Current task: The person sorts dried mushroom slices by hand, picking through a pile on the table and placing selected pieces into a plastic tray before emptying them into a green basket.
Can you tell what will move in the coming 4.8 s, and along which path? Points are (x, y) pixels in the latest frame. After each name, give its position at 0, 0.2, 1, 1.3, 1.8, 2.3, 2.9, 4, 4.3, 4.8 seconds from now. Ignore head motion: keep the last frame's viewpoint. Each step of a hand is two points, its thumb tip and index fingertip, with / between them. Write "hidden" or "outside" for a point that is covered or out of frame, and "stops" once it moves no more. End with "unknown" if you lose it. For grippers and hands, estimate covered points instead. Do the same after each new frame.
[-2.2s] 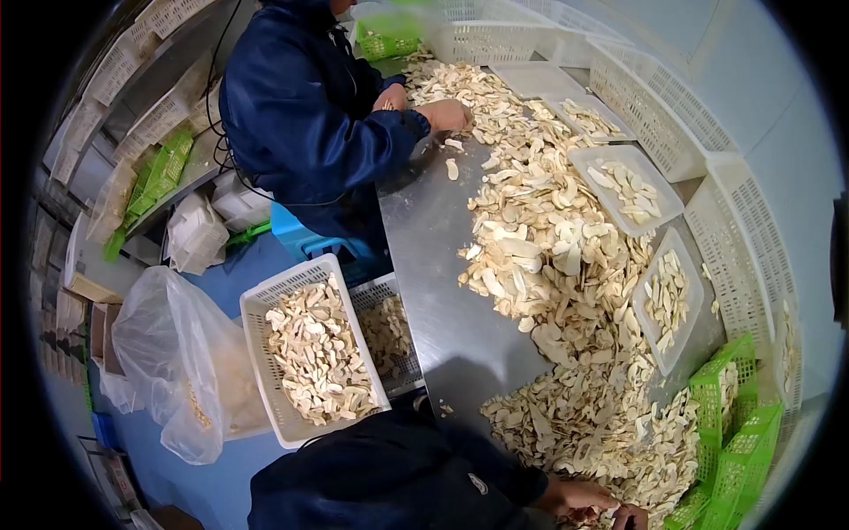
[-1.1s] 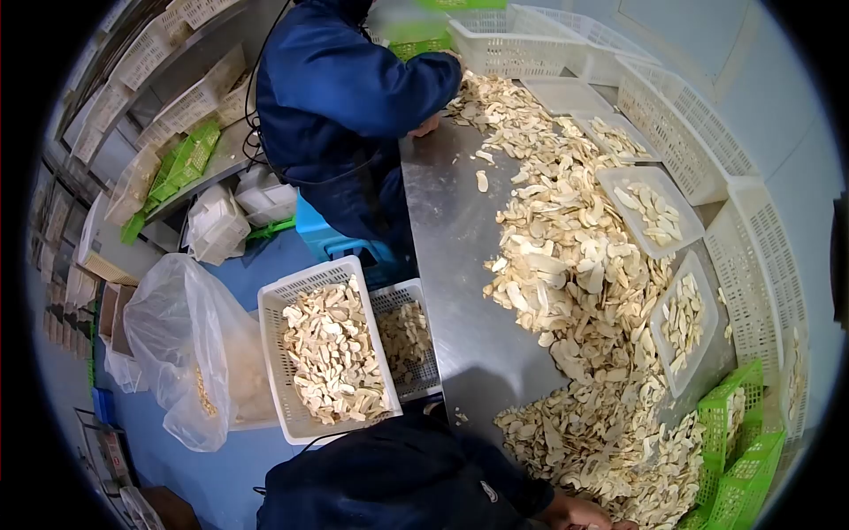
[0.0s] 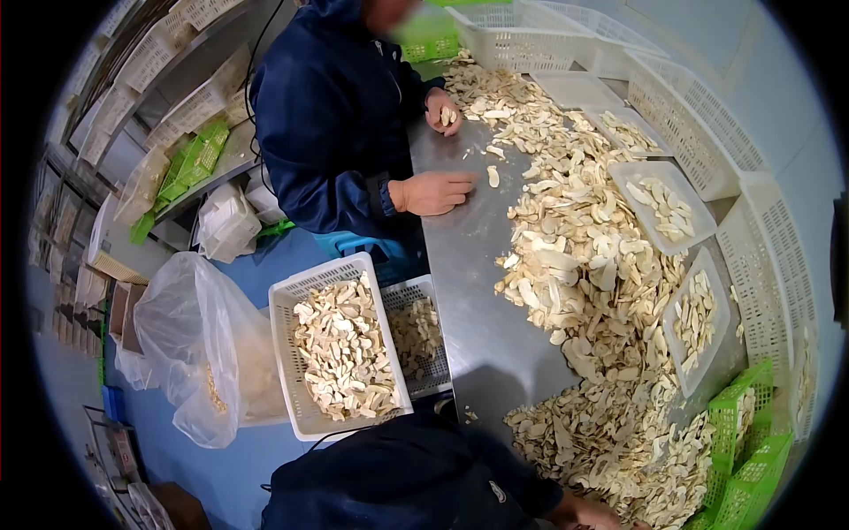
left hand: (618, 529)/outside (632, 529)/outside outside outside (614, 524)/outside stops
right hand: (634, 529)/(631, 526) outside/(619, 525) (665, 487)/(669, 481) (663, 454)/(671, 442) (672, 457)/(675, 456) (657, 472)/(662, 464) (659, 470)/(665, 463) (652, 483)/(655, 479) (648, 480)/(654, 472) (663, 487)/(665, 480)

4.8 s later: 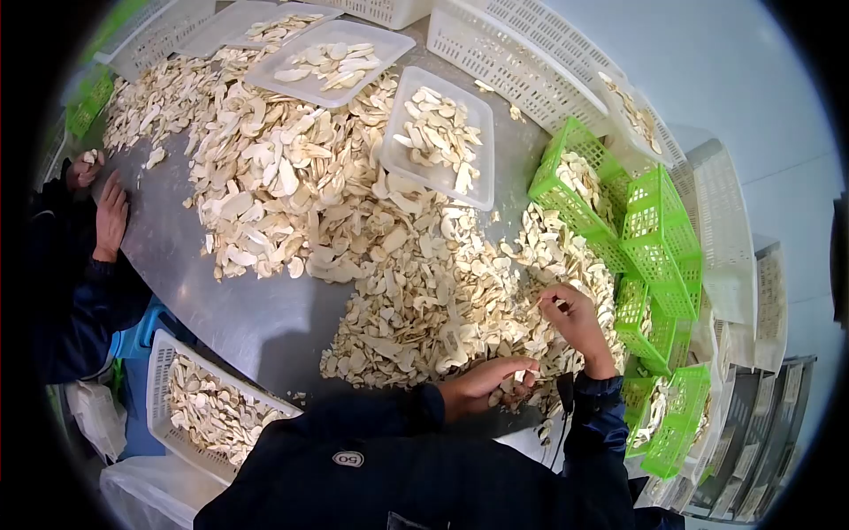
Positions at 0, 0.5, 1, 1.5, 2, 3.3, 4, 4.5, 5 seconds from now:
handful of dried mushroom slices: (513, 386) (507, 381) (512, 381) (514, 409) (507, 421) (511, 413) (517, 396) stops
left hand: (532, 361)/(534, 375) (529, 351)/(535, 363) (520, 349)/(536, 365) (545, 395)/(539, 407) (538, 418)/(537, 422) (540, 403)/(532, 417) (534, 375)/(541, 394) (530, 368)/(540, 391) (536, 374)/(539, 383)
right hand: (545, 305)/(541, 296) (538, 325)/(533, 321) (536, 296)/(534, 287) (529, 358)/(529, 352) (511, 357)/(505, 334) (552, 323)/(551, 312) (552, 359)/(552, 351) stops

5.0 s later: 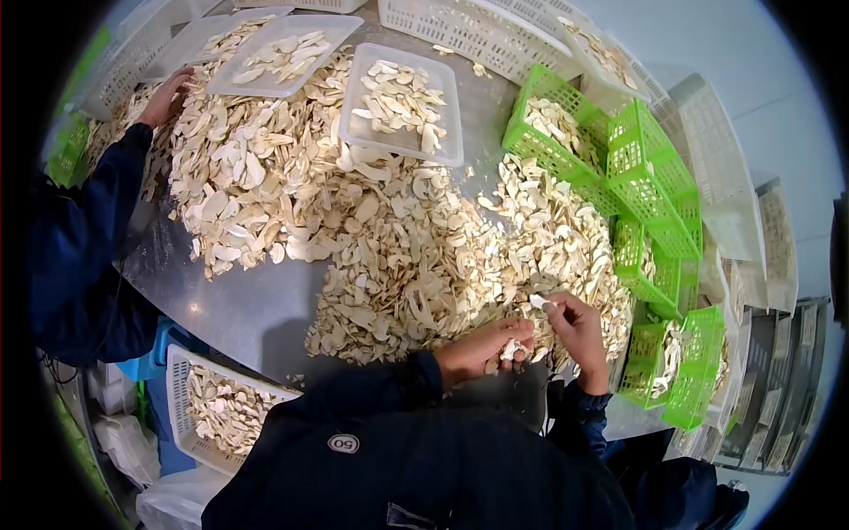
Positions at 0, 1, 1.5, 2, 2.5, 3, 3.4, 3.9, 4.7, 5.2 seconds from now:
pale dried mushroom slice: (539, 301) (532, 331) (521, 331) hidden hidden hidden hidden hidden hidden hidden
right hand: (548, 308)/(547, 303) (529, 334)/(533, 323) (525, 340)/(529, 328) (532, 336)/(537, 326) (527, 343)/(527, 323) (530, 340)/(534, 341) (536, 294)/(539, 274) (543, 281)/(543, 275) (552, 301)/(555, 310) (544, 295)/(545, 286)

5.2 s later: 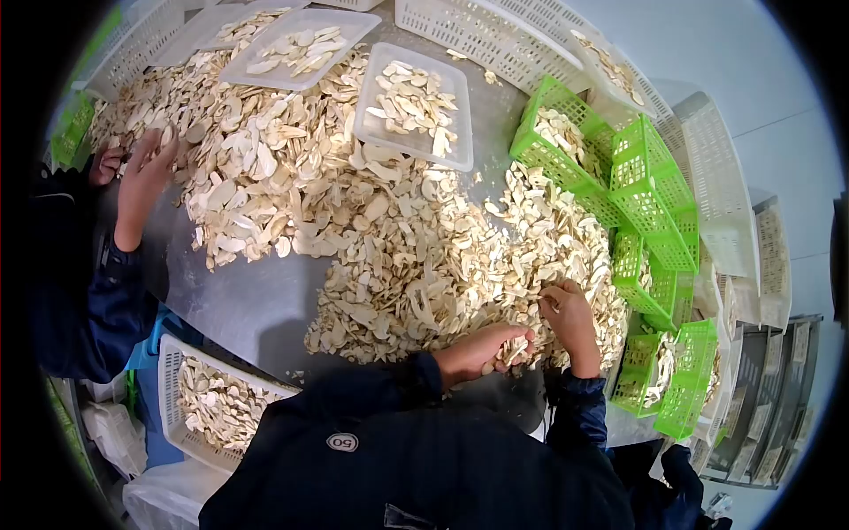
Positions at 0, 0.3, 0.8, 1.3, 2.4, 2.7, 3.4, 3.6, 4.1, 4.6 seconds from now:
handful of dried mushroom slices: (512, 351) (509, 347) (508, 346) (508, 346) (508, 346) (507, 342) (511, 383) (512, 380) (510, 374) (495, 388)
long dried mushroom slice: hidden hidden hidden hidden (530, 281) (533, 320) hidden hidden hidden hidden
left hand: (525, 327)/(532, 342) (520, 318)/(533, 337) (521, 322)/(532, 337) (521, 323)/(530, 339) (520, 320)/(530, 338) (516, 316)/(532, 332) (537, 370)/(538, 388) (539, 367)/(541, 384) (531, 361)/(526, 374) (520, 375)/(501, 394)
right hand: (545, 302)/(547, 293) (545, 317)/(543, 309) (522, 272)/(524, 260) (514, 292)/(515, 265) (537, 278)/(534, 264) (548, 322)/(538, 311) (497, 314)/(502, 285) (493, 306)/(496, 285) (495, 313)/(491, 291) (504, 301)/(499, 281)

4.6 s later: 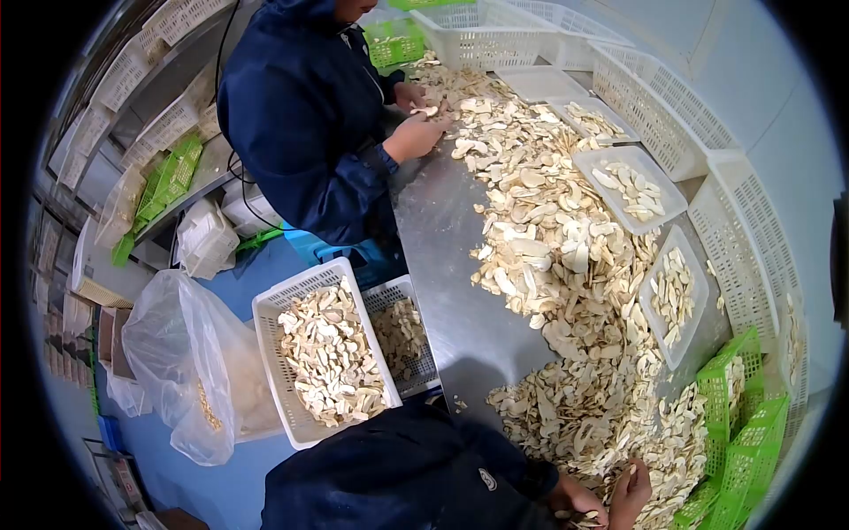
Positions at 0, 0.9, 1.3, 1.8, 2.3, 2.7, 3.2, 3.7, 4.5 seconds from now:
small bunch of dried mushroom slices: hidden hidden hidden hidden hidden hidden (664, 501) (666, 492) (657, 482)
right hand: (628, 471)/(634, 456) (631, 472)/(641, 457) (637, 470)/(642, 463) (647, 469)/(640, 476) (650, 470)/(654, 465) (622, 488)/(629, 489) (673, 504)/(670, 492) (663, 484)/(659, 486) (651, 476)/(650, 478)

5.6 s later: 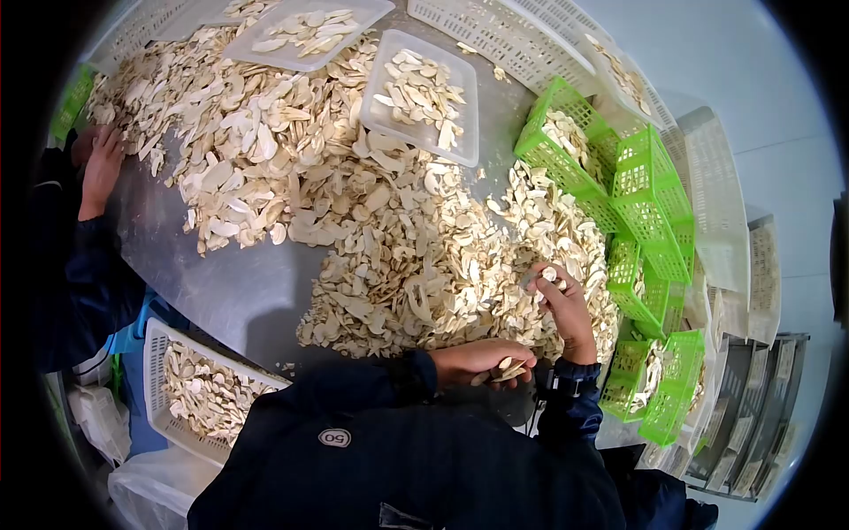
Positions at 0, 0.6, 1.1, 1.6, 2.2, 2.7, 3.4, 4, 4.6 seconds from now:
handful of dried mushroom slices: (505, 370) (506, 368) (505, 368) (505, 368) (505, 366) (507, 352) (504, 337) (502, 334) (504, 329)
small bunch of dried mushroom slices: (550, 280) (554, 253) (563, 255) (567, 253) (559, 239) (562, 293) (514, 351) (502, 339) (500, 334)
left hand: (530, 353)/(530, 371) (530, 352)/(530, 368) (531, 352)/(531, 368) (531, 351)/(529, 369) (528, 349)/(530, 366) (523, 326)/(535, 343) (510, 332)/(521, 317) (511, 345)/(521, 307) (507, 353)/(516, 315)
right hand: (539, 279)/(533, 266) (542, 250)/(550, 244) (550, 260)/(551, 258) (558, 248)/(553, 253) (555, 233)/(548, 233) (573, 277)/(558, 276) (497, 348)/(507, 327) (490, 340)/(506, 314) (488, 337)/(501, 312)

